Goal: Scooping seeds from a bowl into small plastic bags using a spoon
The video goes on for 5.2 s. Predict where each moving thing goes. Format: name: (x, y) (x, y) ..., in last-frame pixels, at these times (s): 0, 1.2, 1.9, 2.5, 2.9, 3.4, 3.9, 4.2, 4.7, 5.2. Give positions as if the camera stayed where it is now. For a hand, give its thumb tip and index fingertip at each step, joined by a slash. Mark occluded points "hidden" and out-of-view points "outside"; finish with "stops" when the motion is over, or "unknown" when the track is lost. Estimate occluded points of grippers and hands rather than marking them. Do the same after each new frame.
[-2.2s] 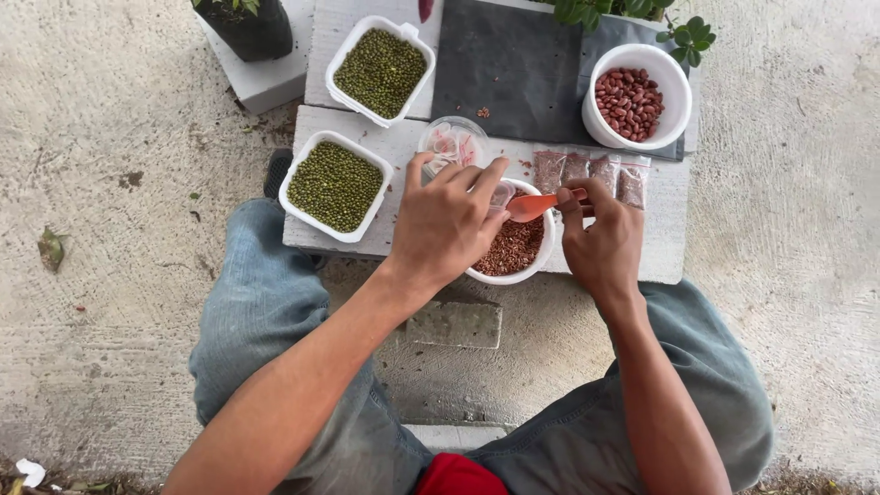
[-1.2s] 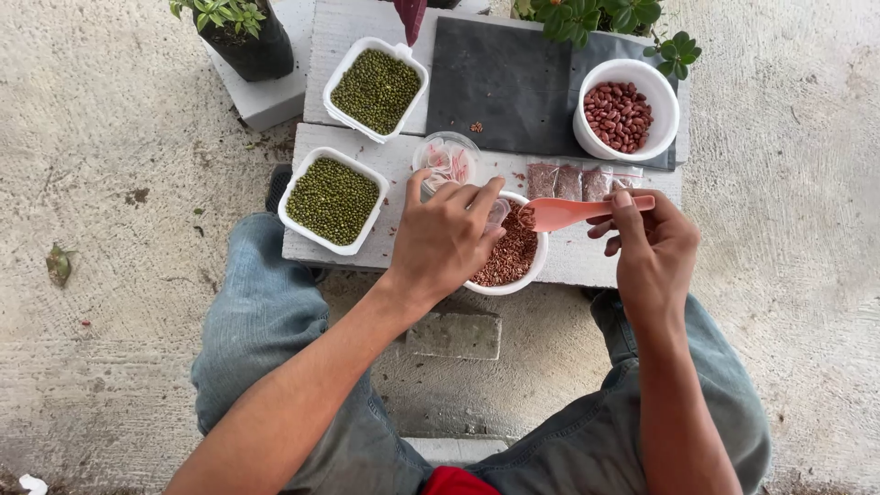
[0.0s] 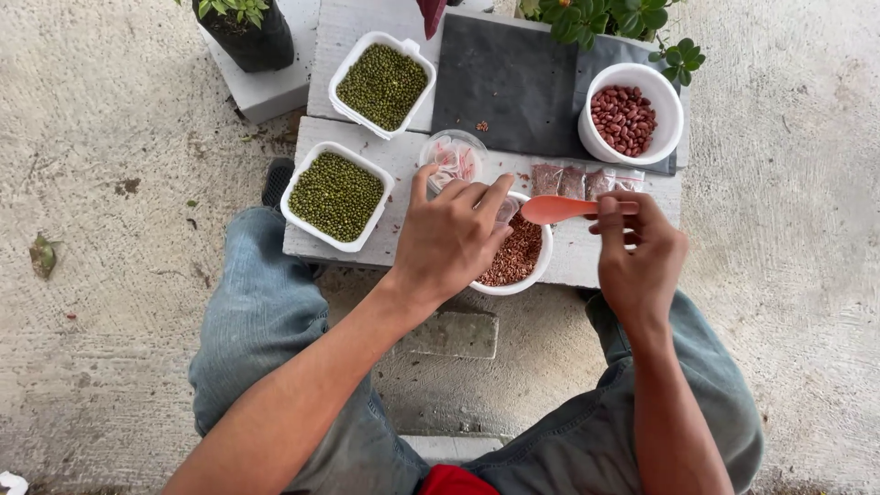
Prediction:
pink plastic spoon: (573, 208) (590, 217) (582, 206) (533, 219) (530, 220) (579, 209) (553, 214) (540, 218) stops
right hand: (610, 198)/(602, 198) (628, 205)/(609, 213) (623, 196)/(614, 201) (550, 208)/(550, 209) (543, 212)/(543, 215) (621, 198)/(601, 206) (584, 206)/(577, 206) (563, 221)/(554, 215) (571, 204)/(565, 209) (566, 201)/(566, 209)

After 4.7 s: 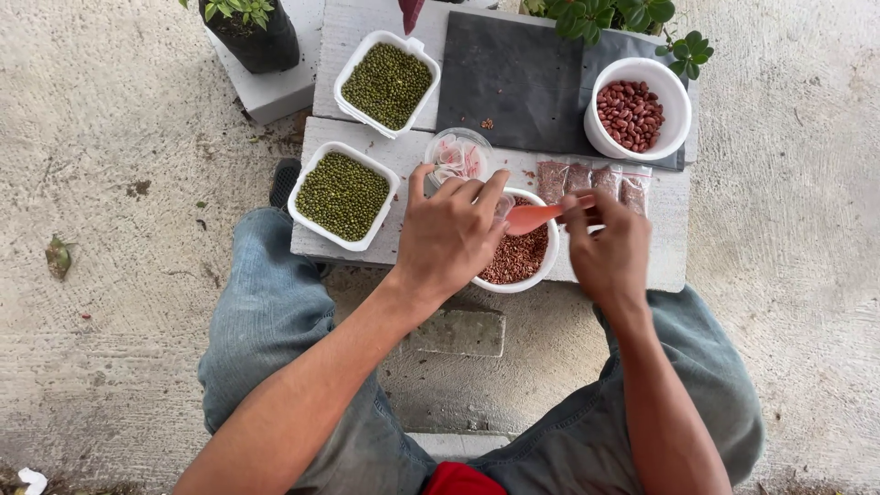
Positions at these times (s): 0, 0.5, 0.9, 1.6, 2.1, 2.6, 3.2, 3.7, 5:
pink plastic spoon: (545, 213) (548, 211) (539, 216) (574, 210) (549, 211) (532, 231) (534, 219) (569, 203) (533, 215)
right hand: (574, 196)/(568, 202) (568, 194)/(569, 201) (564, 202)/(554, 208) (617, 197)/(597, 206) (573, 215)/(569, 210) (549, 214)/(549, 220) (550, 205)/(550, 215) (613, 186)/(594, 193) (548, 204)/(552, 206)

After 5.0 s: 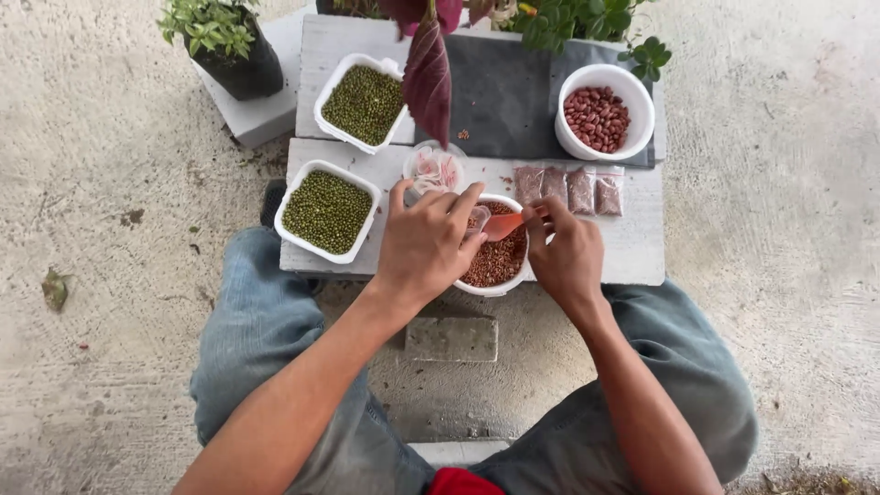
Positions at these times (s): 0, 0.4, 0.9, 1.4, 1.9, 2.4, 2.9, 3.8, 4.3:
pink plastic spoon: (514, 221) (539, 210) (525, 214) (531, 216) (516, 213) (531, 211) (551, 214) (519, 220) (533, 216)
right hand: (527, 210)/(532, 212) (568, 196)/(558, 208) (543, 207)/(545, 206) (554, 200)/(551, 200) (531, 202)/(534, 202) (557, 195)/(552, 202) (585, 197)/(573, 204) (540, 214)/(535, 215) (559, 198)/(557, 201)

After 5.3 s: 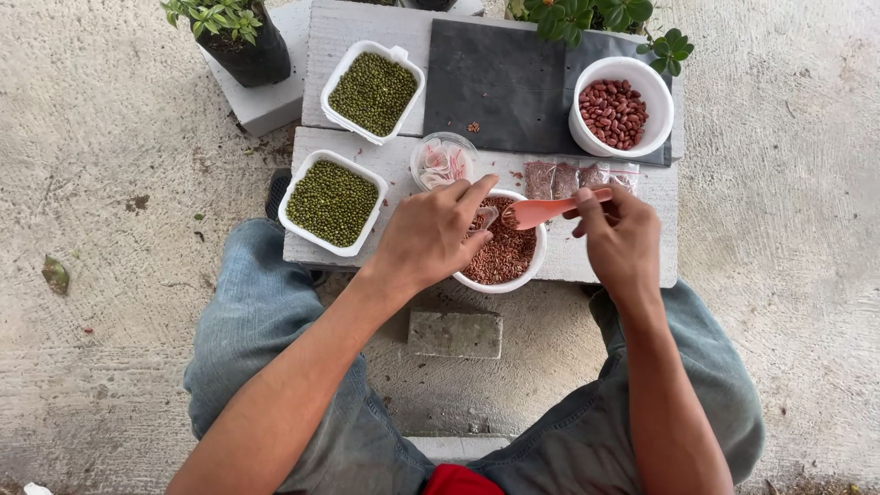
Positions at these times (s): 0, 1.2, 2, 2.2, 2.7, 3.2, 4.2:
pink plastic spoon: (554, 208) (532, 213) (504, 245) stops
small clear zip bag of seeds: (483, 220) (487, 218) (537, 200) (553, 193) (552, 202) (545, 217) (542, 239)
left hand: (481, 232)/(491, 181) (478, 227)/(501, 176) (520, 234)/(525, 144) (527, 232)/(531, 193) (536, 232)/(542, 208) (538, 240)/(534, 225) (531, 247)/(534, 238)
right hand: (590, 193)/(575, 200) (550, 204)/(555, 203) (520, 240)/(527, 217) (517, 232)/(533, 207) (533, 238)/(534, 223) (532, 245)/(536, 233) (547, 242)/(536, 239)

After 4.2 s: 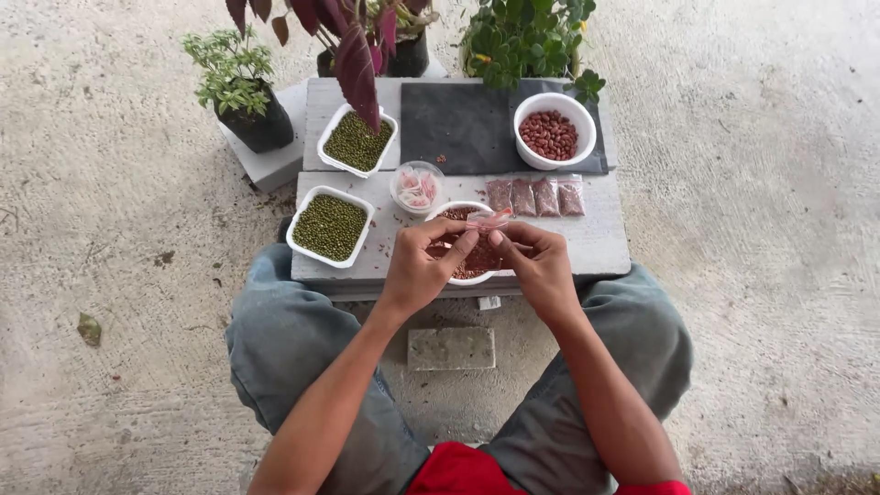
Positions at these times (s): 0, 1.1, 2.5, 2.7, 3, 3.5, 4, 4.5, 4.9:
small clear zip bag of seeds: (485, 228) (481, 224) (494, 227) (485, 229) (475, 213) stops
left hand: (475, 232)/(478, 227) (464, 209)/(464, 210) (471, 218)/(476, 212) (468, 210)/(469, 203) (472, 219)/(467, 206) (475, 217)/(474, 211) (483, 228)/(480, 220) (480, 233)/(480, 215) (480, 221)/(482, 216)
right hand: (491, 231)/(484, 233) (481, 238)/(488, 217) (491, 231)/(503, 211) (490, 229)/(496, 218) (486, 225)/(487, 217) (486, 219)/(482, 223) (486, 223)/(487, 215) (479, 229)/(484, 227) (479, 225)/(481, 222)

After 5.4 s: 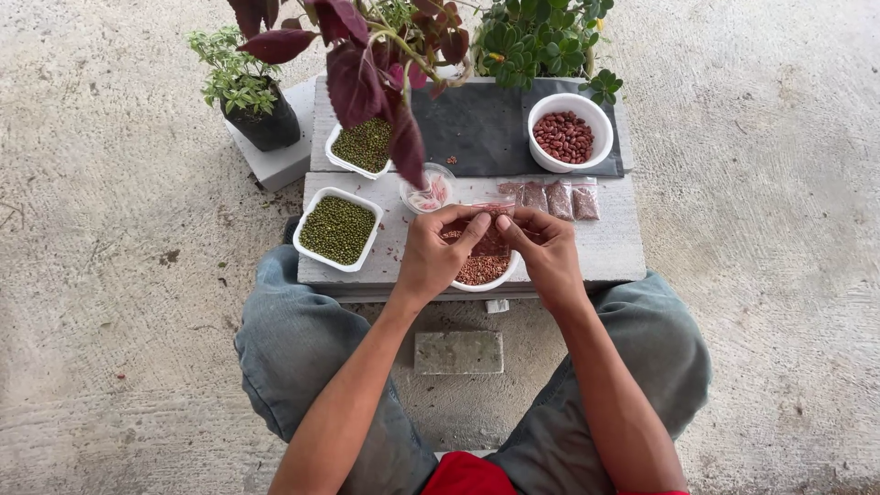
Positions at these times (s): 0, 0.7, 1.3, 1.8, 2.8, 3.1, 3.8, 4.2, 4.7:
small clear zip bag of seeds: (491, 227) (492, 234) (501, 231) (623, 203) (606, 200) stops
left hand: (490, 220)/(494, 218) (484, 213)/(489, 212) (494, 224)/(496, 223) (621, 225)/(614, 216) (593, 248)/(593, 243) (592, 242)/(591, 231) (598, 259)/(585, 222) stops
right hand: (497, 218)/(493, 218) (508, 208)/(497, 207) (515, 204)/(505, 210) (643, 183)/(636, 189) (623, 188)/(627, 180) (605, 218)/(606, 204) (589, 239)/(596, 208) (593, 238)/(595, 209) (585, 255)/(584, 214)

